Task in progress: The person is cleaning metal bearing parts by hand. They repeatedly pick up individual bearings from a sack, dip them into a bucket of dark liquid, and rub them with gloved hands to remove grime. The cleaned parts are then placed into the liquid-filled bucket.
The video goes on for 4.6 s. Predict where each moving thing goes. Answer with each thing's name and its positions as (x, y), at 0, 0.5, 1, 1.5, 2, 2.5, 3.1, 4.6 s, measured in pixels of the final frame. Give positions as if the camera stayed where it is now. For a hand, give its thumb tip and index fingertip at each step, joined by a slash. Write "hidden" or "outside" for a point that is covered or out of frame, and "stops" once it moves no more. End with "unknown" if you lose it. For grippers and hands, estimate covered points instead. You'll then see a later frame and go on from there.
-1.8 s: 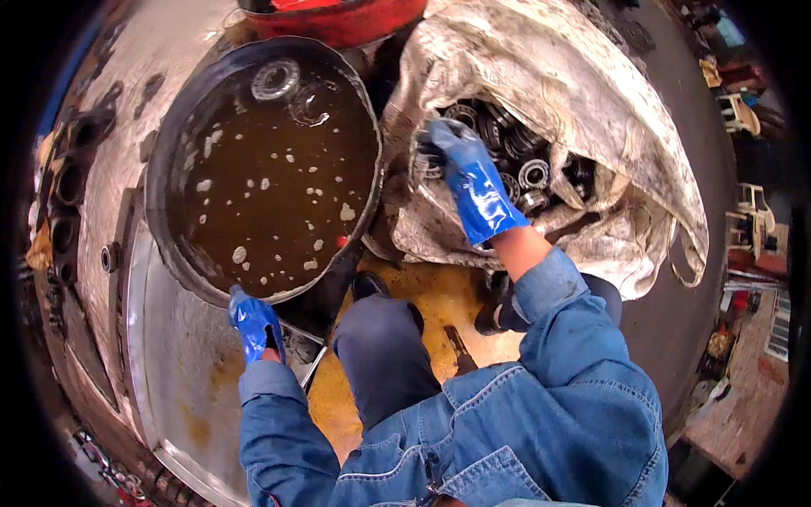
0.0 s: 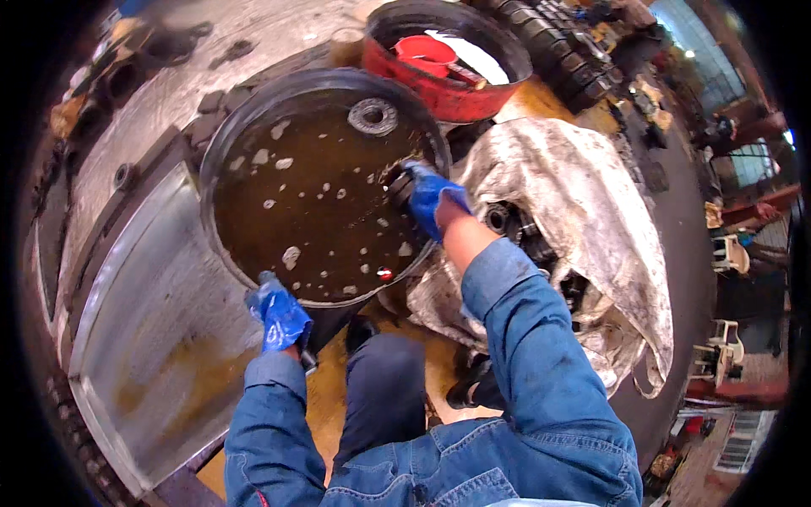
steel roller bearing: (403, 188) (424, 165) hidden hidden hidden hidden hidden hidden
steel roller bearing: hidden (495, 261) (495, 261) (501, 263) (502, 254) (389, 151) hidden hidden
steel roller bearing: (512, 288) (512, 288) (512, 288) (512, 288) (512, 288) (512, 288) (512, 288) (430, 167)
left hand: (271, 269)/(278, 272) (275, 276)/(273, 279) (274, 278)/(278, 270) (269, 286)/(273, 278) (272, 268)/(281, 276) (275, 271)/(277, 282) (280, 286)/(274, 274) (276, 264)/(287, 273)
right hand: (412, 183)/(402, 169) (475, 145)/(463, 128) (496, 277)/(498, 270) (485, 261)/(486, 259) (497, 254)/(488, 259) (394, 175)/(394, 155) (527, 205)/(532, 200) (454, 173)/(438, 170)

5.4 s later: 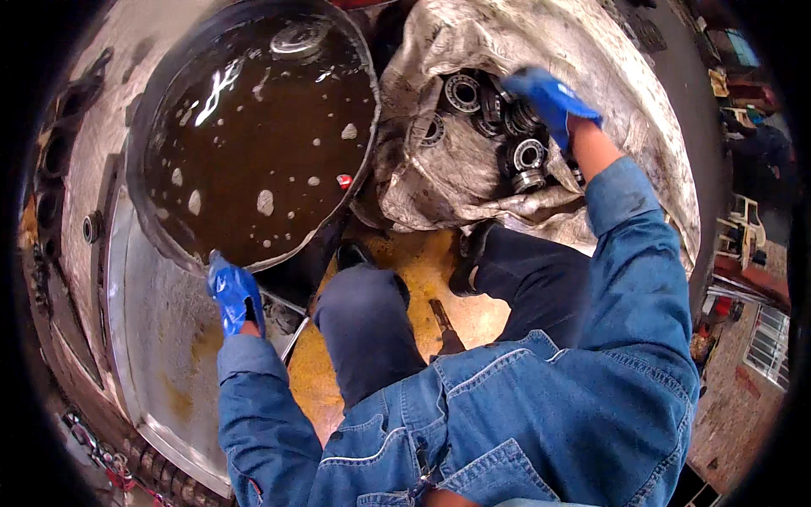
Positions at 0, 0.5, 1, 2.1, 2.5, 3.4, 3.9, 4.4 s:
steel roller bearing: (528, 155) (525, 157) (510, 162) (239, 63) hidden hidden hidden hidden
steel roller bearing: (528, 181) (528, 181) (528, 181) (528, 181) (528, 181) (513, 188) (312, 56) (275, 47)
left hand: (228, 264)/(225, 252) (222, 263)/(224, 254) (226, 265)/(228, 250) (230, 251)/(230, 269) (230, 261)/(227, 255) (213, 263)/(222, 251) (217, 249)/(232, 254) (221, 252)/(232, 263)
right hand: (502, 82)/(506, 85) (491, 165)/(510, 151) (511, 145)/(509, 147) (280, 33)/(277, 19) (517, 101)/(522, 97) (523, 185)/(515, 176) (316, 85)/(319, 52) (276, 31)/(279, 18)

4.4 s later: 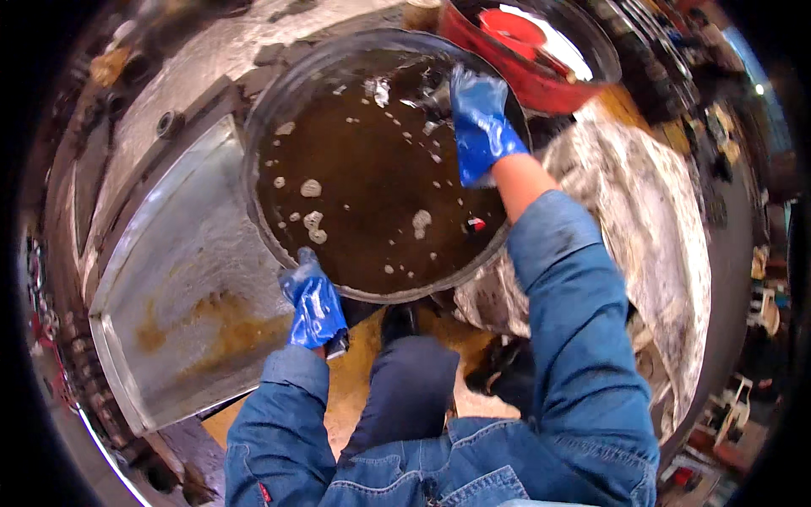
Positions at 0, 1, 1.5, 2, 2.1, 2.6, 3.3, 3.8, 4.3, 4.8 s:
steel roller bearing: (442, 99) hidden hidden (433, 82) (433, 82) (433, 82) (433, 82) hidden hidden hidden
steel roller bearing: hidden (506, 233) (503, 246) (553, 267) (543, 239) (348, 133) hidden hidden hidden hidden
steel roller bearing: hidden hidden (495, 219) hidden hidden hidden hidden (491, 219) (488, 233) (569, 243)
left hand: (300, 249)/(299, 263) (286, 275)/(283, 258) (293, 261)/(295, 254) (308, 257)/(302, 251) (303, 251)/(304, 251) (307, 251)/(300, 259) (312, 264)/(308, 256) (297, 273)/(286, 252) (289, 267)/(289, 258) (319, 254)/(311, 249)
right hand: (455, 88)/(462, 77) (494, 236)/(498, 226) (493, 251)/(493, 251) (558, 271)/(552, 259) (555, 245)/(545, 229) (358, 112)/(352, 118) (576, 187)/(561, 178) (491, 226)/(500, 229) (490, 245)/(489, 234) (568, 272)/(564, 258)

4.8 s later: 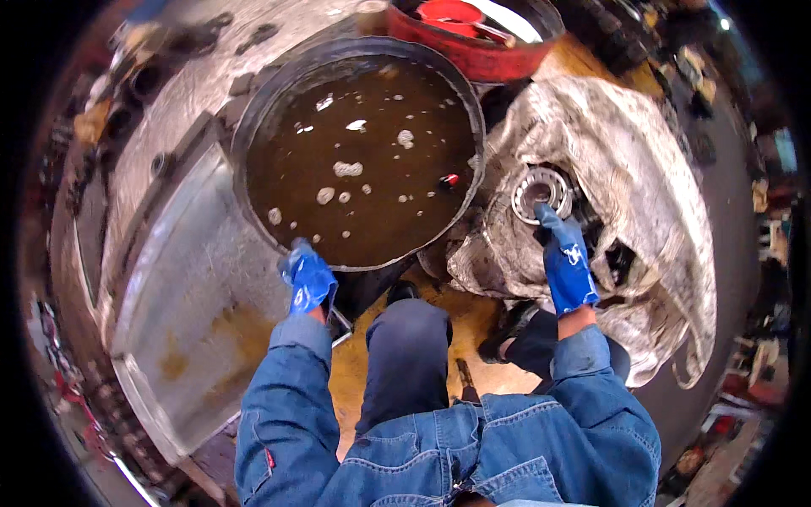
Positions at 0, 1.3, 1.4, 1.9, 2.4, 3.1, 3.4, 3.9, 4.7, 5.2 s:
steel roller bearing: (535, 182) (535, 182) (535, 182) (520, 183) (522, 211) (328, 101) hidden hidden (337, 91) (337, 91)
steel roller bearing: hidden hidden hidden hidden hidden hidden hidden (558, 197) (543, 234) (352, 153)
left hand: (313, 250)/(305, 247) (314, 253)/(318, 245) (307, 258)/(308, 245) (290, 255)/(297, 252) (308, 257)/(305, 256) (296, 253)/(295, 265) (305, 247)/(300, 255) (298, 262)/(302, 250) (302, 247)/(310, 245) (299, 243)/(305, 251)
right hand: (541, 219)/(534, 207) (548, 187)/(555, 185) (530, 207)/(545, 198) (517, 185)/(520, 184) (523, 206)/(513, 217) (321, 107)/(319, 101) (373, 57)/(360, 52) (551, 213)/(567, 208) (551, 226)/(548, 224) (356, 145)/(345, 155)

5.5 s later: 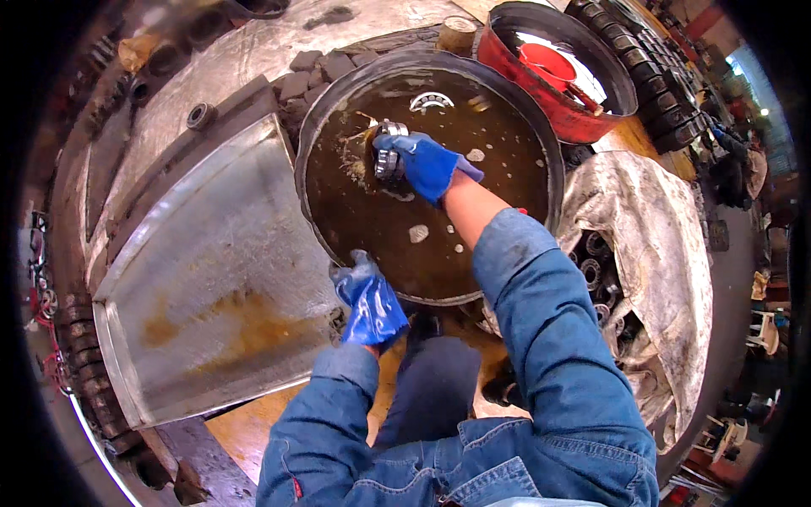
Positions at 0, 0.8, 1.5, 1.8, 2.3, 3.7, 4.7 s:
steel roller bearing: (389, 152) (479, 124) hidden hidden hidden hidden hidden
steel roller bearing: hidden (592, 306) (542, 298) (553, 301) (587, 268) hidden hidden
steel roller bearing: hidden (563, 262) (563, 262) (563, 262) (563, 262) (563, 262) (540, 296)
left hand: (357, 252)/(339, 264) (353, 263)/(347, 266) (336, 256)/(337, 253) (358, 258)/(359, 252) (358, 245)/(359, 251) (334, 256)/(346, 244) (356, 265)/(349, 261)
right hand: (393, 155)/(378, 150) (607, 158)/(593, 139) (515, 303)/(522, 303) (535, 297)/(539, 297) (580, 270)/(578, 250) (585, 266)/(584, 263) (545, 301)/(545, 288)

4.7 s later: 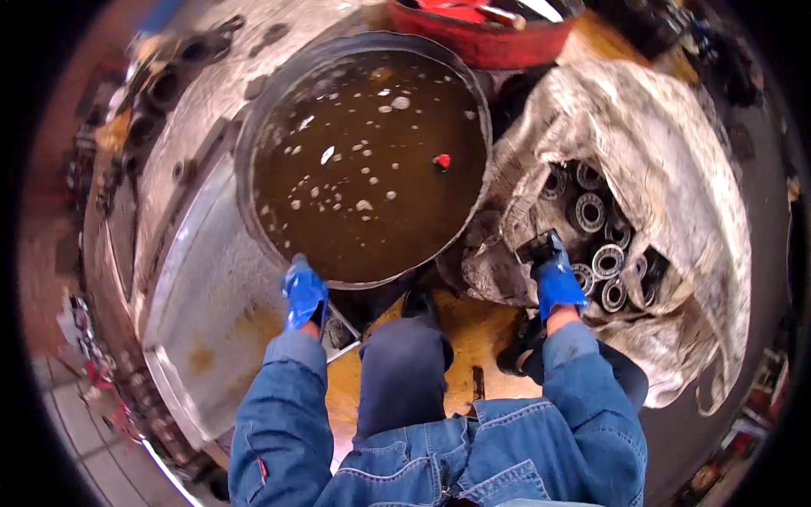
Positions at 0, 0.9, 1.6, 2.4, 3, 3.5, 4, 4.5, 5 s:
steel roller bearing: (539, 250) (317, 114) hidden hidden hidden hidden hidden hidden hidden
steel roller bearing: (579, 279) (579, 279) (579, 279) (581, 284) (543, 247) (321, 176) hidden hidden hidden
left hand: (320, 262)/(316, 259) (321, 252)/(312, 261) (324, 252)/(327, 247) (308, 258)/(318, 254) (312, 249)/(323, 241) (326, 245)/(329, 250) (339, 266)/(330, 253) (314, 248)/(320, 239) (311, 255)/(317, 249)
right hand: (542, 254)/(542, 239) (306, 106)/(301, 100) (606, 239)/(600, 234) (562, 266)/(572, 277) (559, 232)/(552, 234) (322, 154)/(317, 162) (270, 131)/(276, 120) (608, 222)/(615, 209) (592, 243)/(592, 241)

